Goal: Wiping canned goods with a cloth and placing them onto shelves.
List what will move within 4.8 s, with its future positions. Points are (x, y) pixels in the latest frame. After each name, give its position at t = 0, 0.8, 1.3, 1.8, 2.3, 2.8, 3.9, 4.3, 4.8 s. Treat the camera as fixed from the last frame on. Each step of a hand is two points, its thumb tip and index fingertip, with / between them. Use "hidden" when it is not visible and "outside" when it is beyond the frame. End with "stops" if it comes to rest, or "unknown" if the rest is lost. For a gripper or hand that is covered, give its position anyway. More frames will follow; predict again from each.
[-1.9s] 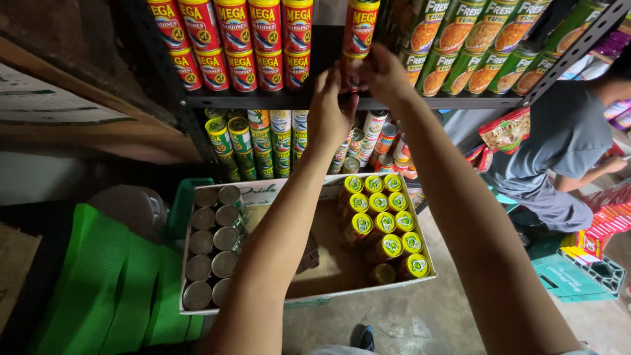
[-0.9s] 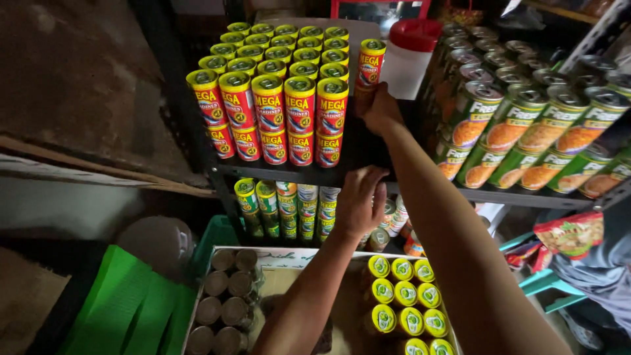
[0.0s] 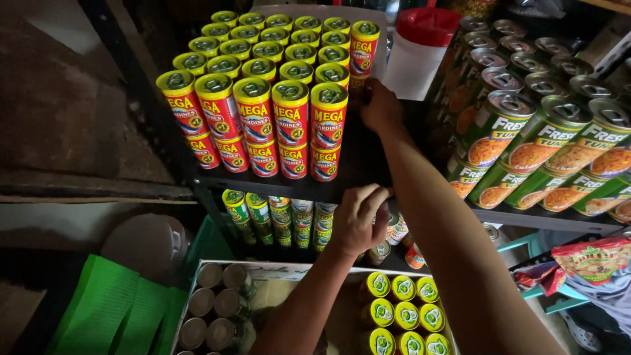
dark brown cloth: (315, 350) (315, 350) (315, 350) (315, 350) (315, 350) (315, 350) outside outside (494, 312)
red and yellow Mega sardine can: (382, 343) (382, 343) (382, 343) (382, 343) (382, 343) (382, 343) (382, 343) (393, 340) (366, 307)
left hand: (384, 204)/(392, 189) (387, 205)/(392, 188) (386, 206)/(388, 186) (384, 205)/(387, 182) (399, 209)/(399, 191) (331, 286)/(344, 268) (343, 312)/(353, 304) outside/(387, 322) (347, 294)/(363, 291)
right hand: (368, 99)/(366, 86) (369, 100)/(366, 89) (360, 96)/(368, 88) (362, 99)/(376, 82) (386, 182)/(397, 148) (329, 325)/(325, 303) outside/(447, 331) outside (467, 350)/(492, 343)

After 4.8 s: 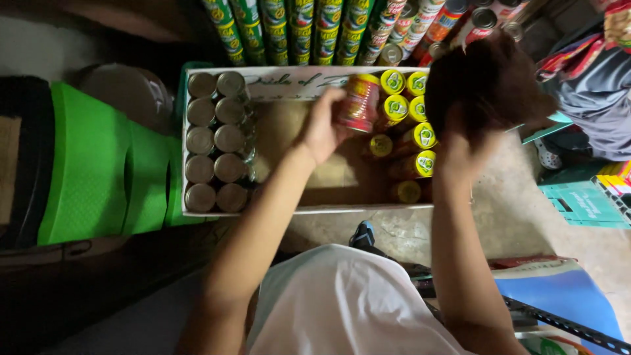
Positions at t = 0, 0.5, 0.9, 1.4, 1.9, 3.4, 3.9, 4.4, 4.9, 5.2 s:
dark brown cloth: (480, 84) (319, 62) (292, 83) (308, 74) (301, 79) (299, 88) (301, 94) (312, 74) (265, 108) (292, 88)
red and yellow Mega sardine can: (359, 103) (313, 100) (301, 91) (309, 107) (301, 112) (301, 116) (305, 114) (310, 112) (266, 82) (270, 75)
left hand: (340, 92)/(355, 94) (299, 79)/(310, 71) (285, 74)/(299, 71) (292, 80)/(305, 83) (297, 92)/(306, 91) (285, 96)/(300, 96) (290, 92)/(303, 94) (307, 95)/(319, 100) (302, 78)/(301, 71) (296, 84)/(299, 79)
right hand: (452, 119)/(476, 103) (313, 105)/(322, 75) (302, 112)/(306, 72) (320, 107)/(320, 87) (321, 110)/(321, 102) (324, 119)/(322, 86) (322, 118)/(315, 82) (328, 103)/(327, 68) (291, 128)/(283, 120) (317, 111)/(310, 76)

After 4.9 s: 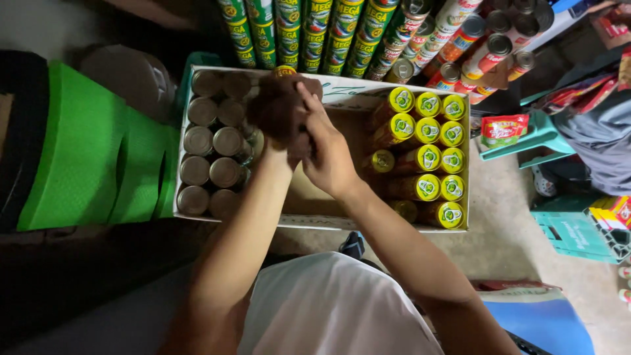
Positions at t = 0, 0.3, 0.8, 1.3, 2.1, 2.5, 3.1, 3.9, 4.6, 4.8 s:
dark brown cloth: (280, 110) (316, 93) (322, 100) (317, 98) (358, 85) (324, 96) (339, 89) (328, 93) (335, 92) (337, 95)
red and yellow Mega sardine can: (285, 83) (290, 76) (297, 65) (295, 67) (321, 74) (320, 75) hidden hidden hidden hidden
left hand: (324, 83)/(322, 74) (316, 89)/(320, 84) (292, 71)/(319, 55) (297, 75)/(317, 59) (327, 101)/(317, 55) (321, 91)/(309, 62) (314, 91)/(316, 70) (336, 97)/(309, 62) (324, 98)/(321, 68) (327, 94)/(314, 68)
right hand: (305, 134)/(298, 126) (335, 121)/(335, 85) (327, 121)/(339, 100) (331, 125)/(341, 99) (363, 107)/(376, 85) (331, 121)/(342, 90) (350, 109)/(352, 81) (337, 116)/(352, 77) (344, 110)/(357, 68) (339, 118)/(355, 70)

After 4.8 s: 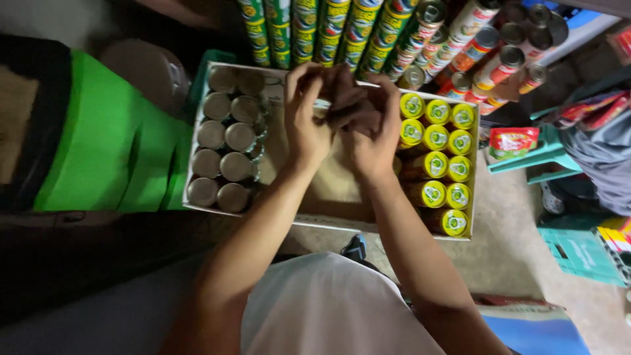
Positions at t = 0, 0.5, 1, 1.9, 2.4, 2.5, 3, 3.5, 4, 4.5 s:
dark brown cloth: (351, 101) (332, 150) (331, 161) stops
red and yellow Mega sardine can: hidden (319, 78) (384, 104) (348, 98) (445, 81) (462, 68) outside outside outside outside
left hand: (341, 99)/(330, 73) (321, 84)/(300, 54) (393, 124)/(385, 85) (341, 87)/(351, 85) (467, 102)/(418, 75) (482, 88)/(433, 62) (418, 20)/outside (422, 41)/outside (422, 22)/outside (412, 74)/(416, 23)
right hand: (352, 123)/(371, 77) (325, 159)/(330, 126) (358, 118)/(358, 100) (354, 139)/(379, 94) (417, 129)/(450, 72) (431, 119)/(456, 66) outside outside outside (453, 33)/outside

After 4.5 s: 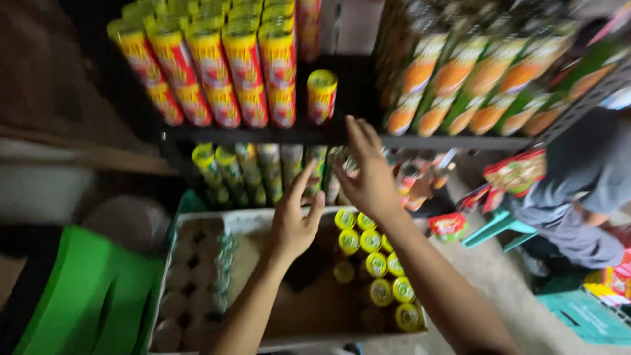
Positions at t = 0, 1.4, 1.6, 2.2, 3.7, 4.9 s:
dark brown cloth: (306, 268) (306, 268) (306, 268) (305, 272) (276, 240) (248, 282)
red and yellow Mega sardine can: (343, 272) (353, 312) (332, 323) (248, 269) (287, 270) (272, 254)
left hand: (321, 196)/(313, 164) (348, 303)/(349, 305) (326, 316)/(341, 306) (223, 256)/(248, 249) (266, 243)/(280, 240) (240, 240)/(262, 232)
right hand: (338, 165)/(349, 121) (360, 259)/(353, 255) (320, 262)/(315, 252) (295, 269)/(308, 243) (261, 257)/(277, 255) (250, 290)/(259, 294)

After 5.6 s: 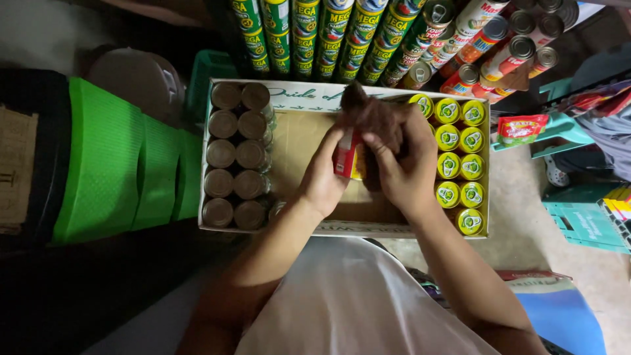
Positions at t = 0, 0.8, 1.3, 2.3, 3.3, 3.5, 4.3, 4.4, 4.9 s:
dark brown cloth: (375, 126) (338, 154) (362, 157) (341, 162) (368, 158) (355, 161) (363, 142) (360, 148) (360, 148)
red and yellow Mega sardine can: (351, 156) (332, 124) (327, 124) (346, 141) (343, 146) (349, 144) (317, 122) (325, 122) (383, 139)
left hand: (344, 121)/(357, 117) (300, 117)/(342, 123) (320, 109)/(343, 111) (350, 159)/(361, 120) (345, 156)/(349, 84) (347, 158)/(348, 88) (320, 132)/(313, 98) (327, 142)/(321, 102) (370, 176)/(367, 118)
right hand: (361, 135)/(381, 135) (343, 174)/(346, 159) (352, 168)/(352, 156) (348, 170)/(348, 162) (366, 176)/(375, 159) (355, 169)/(363, 162) (356, 176)/(371, 140) (345, 192)/(350, 158) (378, 167)/(393, 130)

